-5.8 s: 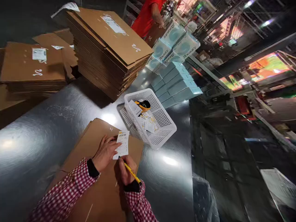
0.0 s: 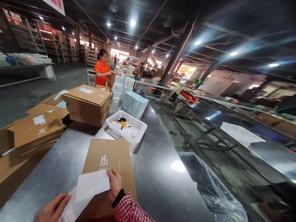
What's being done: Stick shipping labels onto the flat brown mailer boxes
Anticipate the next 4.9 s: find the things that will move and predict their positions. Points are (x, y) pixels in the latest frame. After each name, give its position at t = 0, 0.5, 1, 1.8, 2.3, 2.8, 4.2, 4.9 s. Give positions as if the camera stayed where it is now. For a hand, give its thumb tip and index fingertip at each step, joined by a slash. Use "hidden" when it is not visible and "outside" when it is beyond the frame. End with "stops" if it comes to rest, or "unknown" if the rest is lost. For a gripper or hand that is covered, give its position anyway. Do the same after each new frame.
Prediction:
strip of shipping labels: (86, 191) (87, 195) (94, 206) (102, 200) (92, 201) (103, 197) (96, 206) (92, 205)
flat brown mailer box: (109, 173) (109, 173) (109, 173) (109, 173) (111, 174) (164, 194) (155, 179) (155, 179)
white shipping label: hidden (85, 180) (107, 162) (111, 156) (115, 157) (162, 176) (156, 172) (156, 172)
white shipping label: hidden hidden hidden hidden hidden (102, 194) (110, 158) (108, 161)
right hand: (109, 167)/(109, 175) (93, 214)/(85, 196) (111, 156)/(108, 159) (108, 155)/(112, 147) (132, 166)/(132, 169) (173, 179)/(174, 179) (111, 151)/(112, 148) (125, 158)/(127, 156)

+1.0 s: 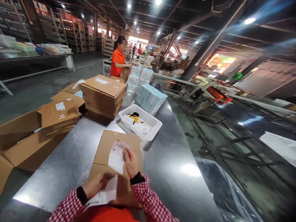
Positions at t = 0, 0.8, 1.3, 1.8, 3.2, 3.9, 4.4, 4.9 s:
strip of shipping labels: (103, 195) (110, 190) (101, 188) (112, 190) (105, 195) (101, 191) (103, 197) (107, 207)
flat brown mailer box: (116, 168) (116, 168) (120, 167) (175, 200) (167, 184) (167, 184) hidden hidden
flat brown mailer box: hidden hidden hidden (118, 169) (118, 169) (117, 169) (161, 185) (169, 190)
white shipping label: (118, 156) (122, 149) (124, 151) (174, 181) (168, 176) (168, 176) hidden hidden
white shipping label: hidden hidden hidden (111, 186) (120, 151) (118, 153) (163, 170) (164, 177)
white shipping label: hidden hidden hidden hidden (108, 189) (103, 187) (106, 192) (109, 200)
left hand: (110, 181)/(108, 188) (119, 176)/(118, 180) (103, 171)/(103, 177) (113, 175)/(110, 182) (101, 195)/(98, 202) (93, 193)/(94, 191) unknown
right hand: (122, 151)/(119, 154) (119, 148)/(123, 141) (142, 164)/(141, 166) (188, 188)/(189, 188) (121, 145)/(123, 142) (135, 154)/(137, 153) (186, 188)/(185, 187) (117, 190)/(116, 189)

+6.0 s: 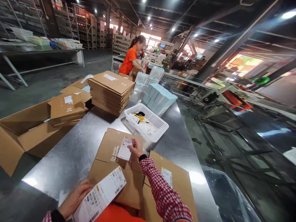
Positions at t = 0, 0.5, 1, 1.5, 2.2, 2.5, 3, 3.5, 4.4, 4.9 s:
strip of shipping labels: (101, 195) (104, 200) (108, 199) (106, 206) (97, 197) (103, 188) (102, 194) (104, 194) (98, 184) (95, 185)
flat brown mailer box: (119, 166) (119, 166) (118, 166) (171, 198) (170, 195) (170, 195) (170, 195) (170, 195) hidden hidden
flat brown mailer box: hidden hidden hidden (119, 166) (119, 166) (119, 166) (119, 166) (119, 166) (168, 197) (172, 198)
white shipping label: (125, 149) (117, 152) (122, 151) (170, 179) (168, 183) (168, 183) (168, 183) (168, 183) hidden hidden
white shipping label: (111, 184) (115, 192) (116, 186) (115, 191) (104, 182) (105, 180) (123, 151) (122, 150) (168, 177) (171, 187)
white shipping label: hidden hidden hidden hidden hidden hidden (106, 192) (107, 193) (105, 174) (98, 183)
left hand: (93, 188)/(94, 192) (97, 189)/(99, 192) (96, 195)/(98, 192) (96, 203)/(101, 202) (105, 179)/(107, 173) (105, 175)/(104, 176) (94, 186)/(91, 190) (96, 185)/(94, 189) (93, 185)/(93, 185) (89, 185)/(89, 187)
right hand: (129, 144)/(130, 141) (116, 152)/(119, 141) (141, 165)/(142, 168) (205, 198)/(205, 207) (113, 176)/(113, 174) (113, 172)/(115, 172) (127, 147)/(130, 143) (116, 153)/(118, 143) (195, 201)/(195, 200) (105, 177)/(104, 160)

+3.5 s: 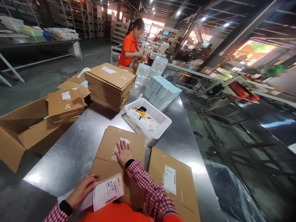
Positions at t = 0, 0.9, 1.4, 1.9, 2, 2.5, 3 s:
strip of shipping labels: (105, 192) (99, 183) (96, 183) (95, 183) (94, 186) (98, 183) (93, 199)
flat brown mailer box: (119, 165) (171, 194) (175, 195) stops
white shipping label: (123, 147) (170, 173) (174, 184) stops
white shipping label: (108, 191) (106, 173) (99, 182) (97, 181) (95, 185) (99, 182) (128, 147)
left hand: (97, 184)/(95, 188) (93, 186)/(94, 184) (90, 185)/(90, 186) (95, 177)/(93, 160) (98, 174)/(97, 160) (102, 165)/(97, 171) (98, 185)/(94, 192)
right hand: (117, 150)/(119, 141) (199, 198)/(198, 196) (106, 175)/(105, 158) unknown

